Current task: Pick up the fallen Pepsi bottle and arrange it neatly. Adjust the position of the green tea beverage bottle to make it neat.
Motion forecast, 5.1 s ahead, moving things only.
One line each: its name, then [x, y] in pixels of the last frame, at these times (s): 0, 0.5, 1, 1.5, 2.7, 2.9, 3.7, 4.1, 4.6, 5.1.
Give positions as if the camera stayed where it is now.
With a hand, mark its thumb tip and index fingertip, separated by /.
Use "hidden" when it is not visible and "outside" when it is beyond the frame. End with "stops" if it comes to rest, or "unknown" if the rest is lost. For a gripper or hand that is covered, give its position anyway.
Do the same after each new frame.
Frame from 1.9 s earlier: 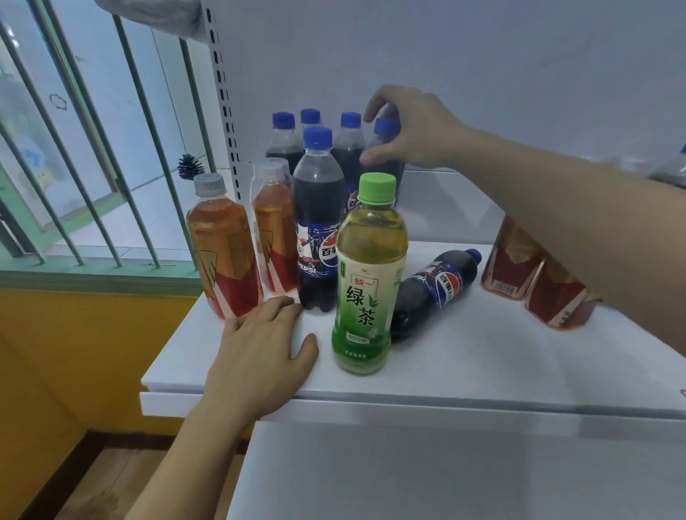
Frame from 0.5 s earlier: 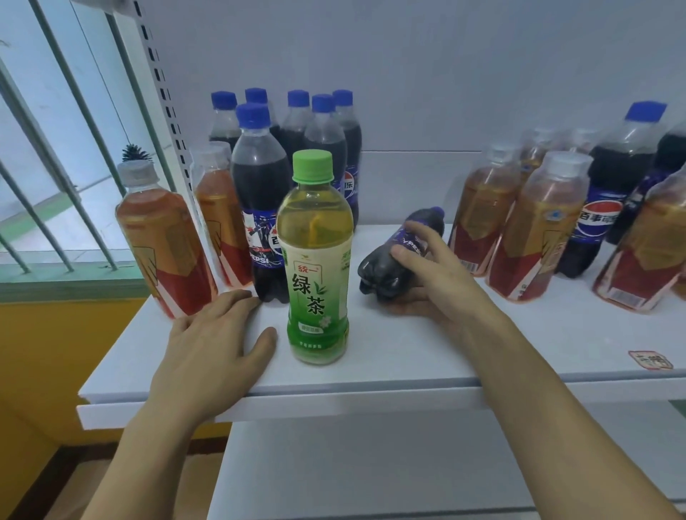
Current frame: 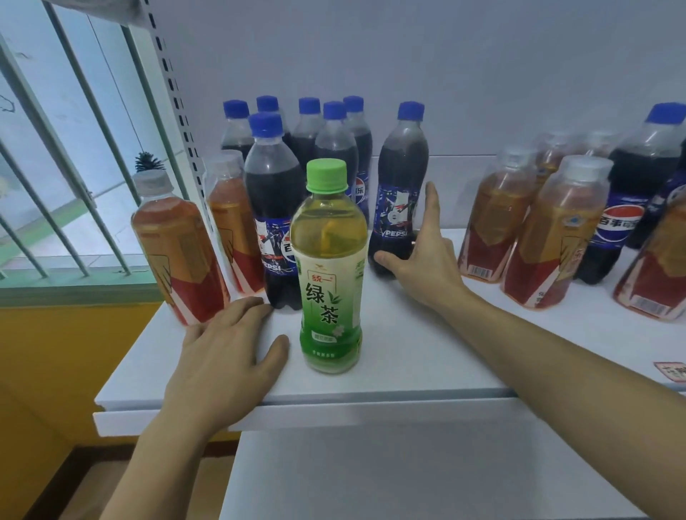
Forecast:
left hand: [284, 331]/[273, 300] [272, 339]/[278, 340] [384, 410]/[396, 402] [568, 411]/[532, 367] outside outside outside outside outside outside
right hand: [374, 256]/[434, 183] [376, 259]/[420, 203] [517, 406]/[509, 342] outside outside outside outside outside outside outside

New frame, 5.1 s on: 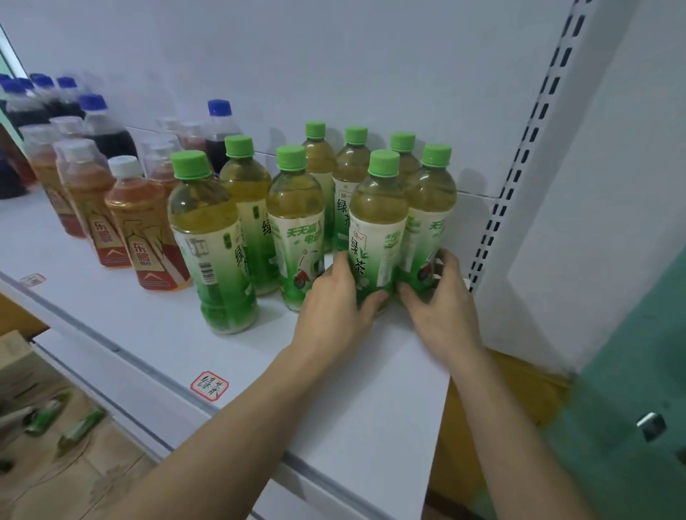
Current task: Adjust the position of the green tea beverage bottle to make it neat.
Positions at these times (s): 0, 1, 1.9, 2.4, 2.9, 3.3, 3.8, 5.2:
green tea bottle: [376, 233] [278, 266] [284, 265] stops
green tea bottle: [428, 223] [412, 229] [423, 225] [356, 264] [337, 270] [332, 274] stops
green tea bottle: [403, 177] [403, 177] [403, 177] [403, 177] [403, 177] [404, 204] [402, 201] [413, 202]
green tea bottle: [349, 188] [349, 188] [349, 188] [349, 188] [349, 188] [349, 188] [349, 188] [382, 193]
left hand: [381, 291]/[352, 261] [294, 333]/[268, 297] [401, 292]/[382, 263] [349, 389]/[326, 374] [404, 399]/[391, 384] [415, 279]/[389, 278] [394, 261]/[370, 263] [393, 258]/[340, 240]
right hand: [395, 281]/[429, 247] [289, 316]/[296, 275] [404, 269]/[413, 238] [348, 321]/[351, 282] [360, 319]/[351, 273] [389, 134]/[401, 124] [389, 154]/[396, 148] [337, 137]/[350, 124]

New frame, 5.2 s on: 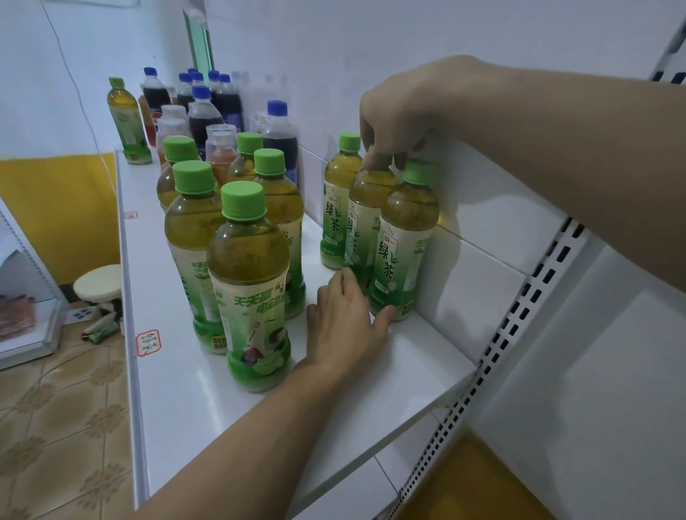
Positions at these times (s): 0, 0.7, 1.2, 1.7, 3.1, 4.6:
green tea bottle: [252, 288] [252, 288] [252, 288] [258, 285] [366, 243] [364, 256]
left hand: [391, 302]/[345, 262] [390, 304]/[345, 265] [392, 357]/[364, 332] [248, 410]/[257, 405] [356, 330]/[335, 273] [306, 366]/[307, 311]

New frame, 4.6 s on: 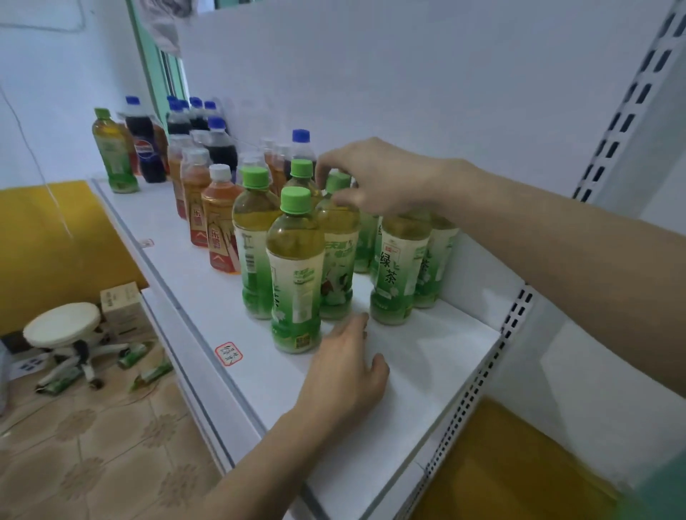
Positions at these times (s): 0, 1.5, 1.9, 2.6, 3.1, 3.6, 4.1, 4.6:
green tea bottle: [336, 247] [359, 185] [354, 190] [362, 215] [367, 225] [365, 234] [366, 218] [366, 218]
left hand: [381, 350]/[367, 306] [335, 257]/[331, 259] [348, 259]/[350, 262] [350, 280]/[324, 256] [359, 285]/[338, 261] [362, 300]/[337, 262] [417, 317]/[353, 260] [418, 313]/[354, 262]
right hand: [330, 199]/[318, 184] [360, 107]/[355, 108] [351, 117]/[348, 108] [380, 163]/[353, 143] [381, 178]/[355, 164] [379, 175]/[351, 163] [426, 292]/[429, 283] [404, 303]/[418, 286]

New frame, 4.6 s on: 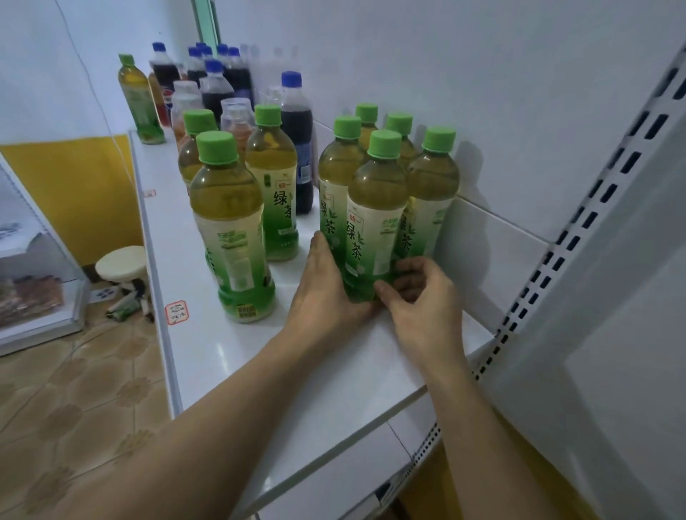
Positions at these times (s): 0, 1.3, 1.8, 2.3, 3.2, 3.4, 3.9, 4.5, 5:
green tea bottle: [199, 191] [205, 184] [181, 173] [198, 181] stops
green tea bottle: [273, 184] [273, 184] [273, 184] [273, 184] [267, 174] [273, 171] [287, 154] [292, 161] [297, 159]
green tea bottle: [233, 229] [237, 228] [237, 212] [230, 214] [233, 199] [279, 214] [322, 234] stops
green tea bottle: [375, 218] [366, 172] stops
left hand: [389, 299]/[330, 231] [228, 251]/[228, 209] [190, 239]/[192, 192] [196, 240]/[205, 183] [229, 261]/[223, 181] [261, 263]/[268, 207] [272, 233]/[274, 191] [304, 231]/[287, 202] [310, 227]/[302, 189]
right hand: [376, 284]/[395, 267] [184, 274]/[253, 216] [202, 239]/[228, 207] [243, 94]/[258, 109] [249, 130]/[283, 129] [261, 126]/[281, 119] [289, 102]/[295, 96] [275, 104]/[297, 103] [299, 112]/[294, 104]

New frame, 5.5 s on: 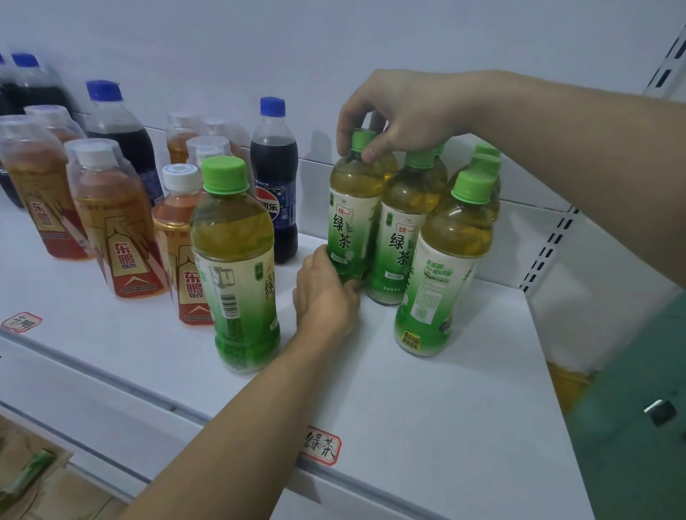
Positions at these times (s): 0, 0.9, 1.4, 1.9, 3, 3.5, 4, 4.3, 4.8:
green tea bottle: [237, 268] [237, 268] [237, 268] [237, 268] [237, 268] [237, 268] [243, 258] [275, 264] [356, 218]
green tea bottle: [445, 266] [445, 266] [445, 264] [427, 263] [452, 263] [463, 263] [455, 270] stops
left hand: [353, 279]/[333, 251] [359, 282]/[334, 258] [365, 285]/[326, 254] [414, 346]/[402, 290] [447, 346]/[425, 294] [451, 342]/[429, 289] [234, 343]/[231, 353] [246, 347]/[234, 267] [345, 308]/[310, 244]
right hand: [364, 160]/[345, 154] [483, 179]/[498, 164] [457, 236]/[482, 200] [446, 198]/[445, 202] [468, 202]/[466, 205] [469, 198]/[474, 180] [175, 182]/[228, 184] [219, 183]/[234, 185] [312, 106]/[355, 115]

